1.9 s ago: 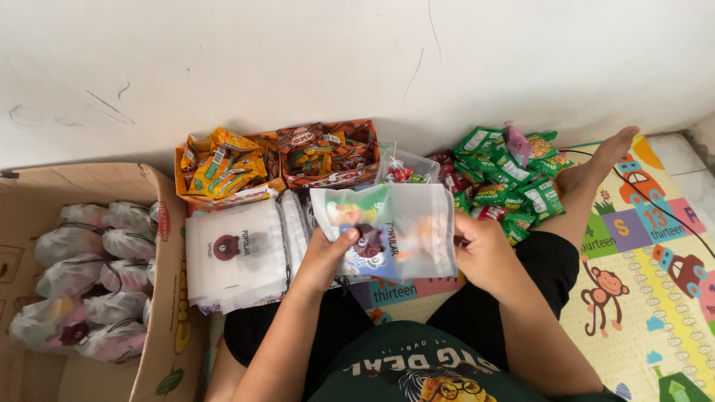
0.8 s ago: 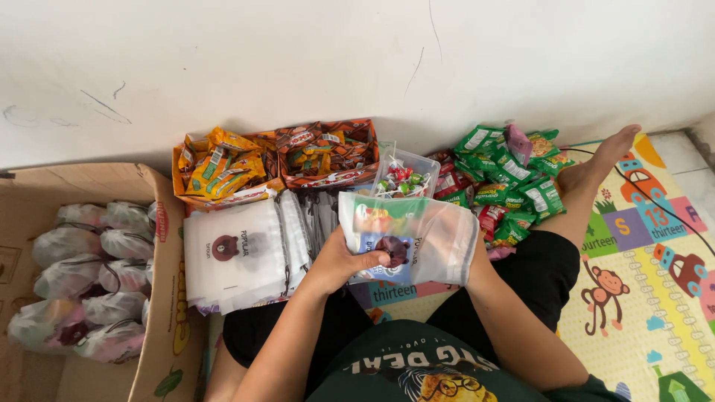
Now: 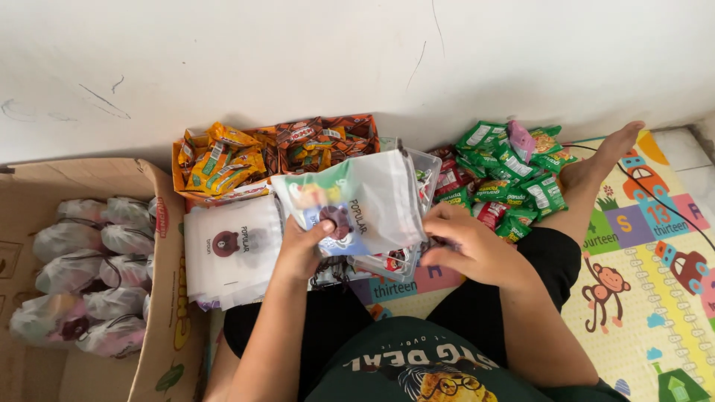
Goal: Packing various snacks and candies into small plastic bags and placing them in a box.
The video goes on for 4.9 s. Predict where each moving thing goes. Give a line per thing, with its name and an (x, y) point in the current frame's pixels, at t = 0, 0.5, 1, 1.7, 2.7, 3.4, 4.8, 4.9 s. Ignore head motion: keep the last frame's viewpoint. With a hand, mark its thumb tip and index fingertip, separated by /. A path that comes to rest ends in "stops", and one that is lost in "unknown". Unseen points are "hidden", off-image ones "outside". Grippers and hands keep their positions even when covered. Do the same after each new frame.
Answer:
frosted drawstring bag with bear print: (350, 207) (325, 196) (346, 228) (376, 230) (393, 208) (380, 210) (396, 211) (394, 207)
left hand: (337, 224)/(335, 208) (291, 220)/(306, 209) (311, 241)/(319, 223) (365, 247)/(356, 212) (365, 210)/(363, 191) (262, 194)/(270, 198) (341, 206)/(360, 192) (364, 223)/(356, 202)
right hand: (418, 251)/(417, 239) (408, 220)/(412, 216) (401, 225)/(404, 214) (420, 244)/(404, 239) (434, 192)/(428, 207) (521, 168)/(496, 166) (423, 214)/(421, 194) (421, 213)/(423, 191)

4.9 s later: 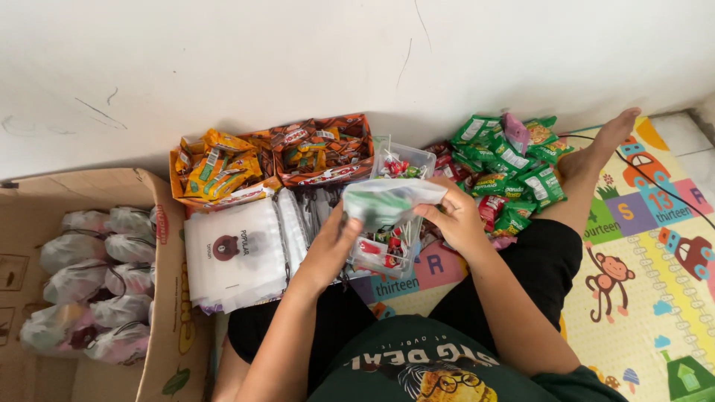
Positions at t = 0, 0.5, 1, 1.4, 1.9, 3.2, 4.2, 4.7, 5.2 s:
frosted drawstring bag with bear print: (388, 202) (385, 216) (383, 225) (384, 225) (383, 227) (397, 201) (395, 229) (378, 208) (360, 205)
left hand: (357, 219)/(350, 199) (354, 216)/(354, 209) (344, 218)/(348, 200) (360, 220)/(360, 216) (378, 226)/(371, 217) (385, 243)/(349, 193) (401, 272)/(373, 218) (390, 244)/(365, 217) (374, 232)/(349, 213)
right hand: (415, 207)/(416, 185) (414, 218)/(414, 201) (424, 219)/(431, 213) (426, 210)/(423, 197) (395, 216)/(397, 214) (400, 229)/(434, 153) (405, 207)/(409, 192) (401, 221)/(403, 179) (404, 234)/(405, 205)

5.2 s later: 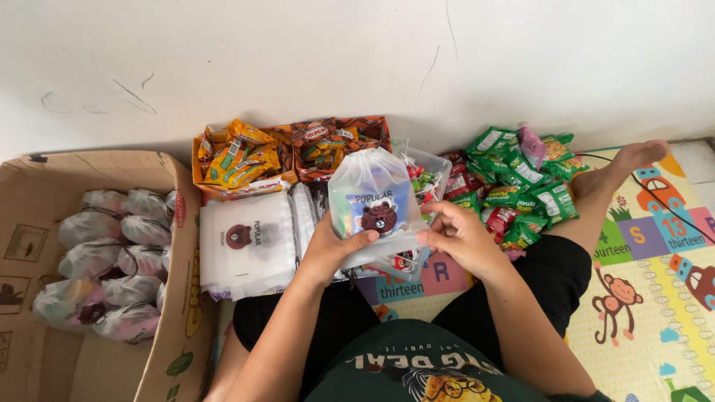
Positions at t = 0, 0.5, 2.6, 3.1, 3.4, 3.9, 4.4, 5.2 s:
frosted drawstring bag with bear print: (373, 205) (129, 242) (127, 318) stops
green Garuda Rosta packet: hidden hidden (502, 194) (502, 194) (502, 194) (502, 194) (504, 194) (424, 232)
left hand: (390, 232)/(365, 211) (157, 274)/(128, 253) unknown
right hand: (417, 237)/(420, 209) (428, 224)/(424, 214) (405, 207)/(401, 202) (419, 210)/(414, 204) (445, 228)/(441, 219) (479, 242)/(486, 225) (488, 196)/(503, 187) (429, 248)/(445, 202)

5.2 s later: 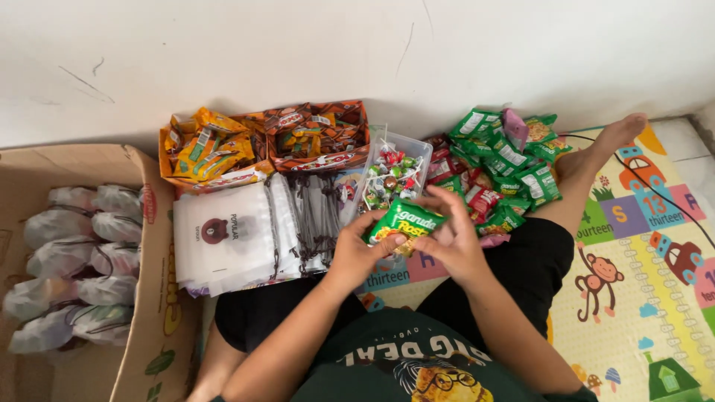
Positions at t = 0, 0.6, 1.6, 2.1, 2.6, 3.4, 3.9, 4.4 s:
green Garuda Rosta packet: (404, 224) (377, 190) (382, 192) stops
red snack packet: (481, 201) (481, 201) (481, 201) (512, 177) (501, 173) stops
brown snack packet: hidden hidden hidden hidden hidden hidden (467, 187) (377, 228)
green peanut snack packet: (450, 198) (450, 198) (450, 198) (450, 198) (450, 198) (488, 179) stops
left hand: (409, 243)/(397, 215) (403, 256)/(391, 214) (402, 258)/(388, 215) (401, 257)/(388, 216) (401, 257)/(389, 214) (401, 257)/(388, 214) (400, 255)/(388, 211) (382, 235)/(375, 216)
right hand: (411, 241)/(426, 192) (376, 195)/(390, 159) (467, 234)/(468, 222) (478, 210)/(502, 191) (410, 234)/(398, 213) (456, 200)/(456, 196) (464, 195)/(474, 188) (391, 258)/(417, 221)

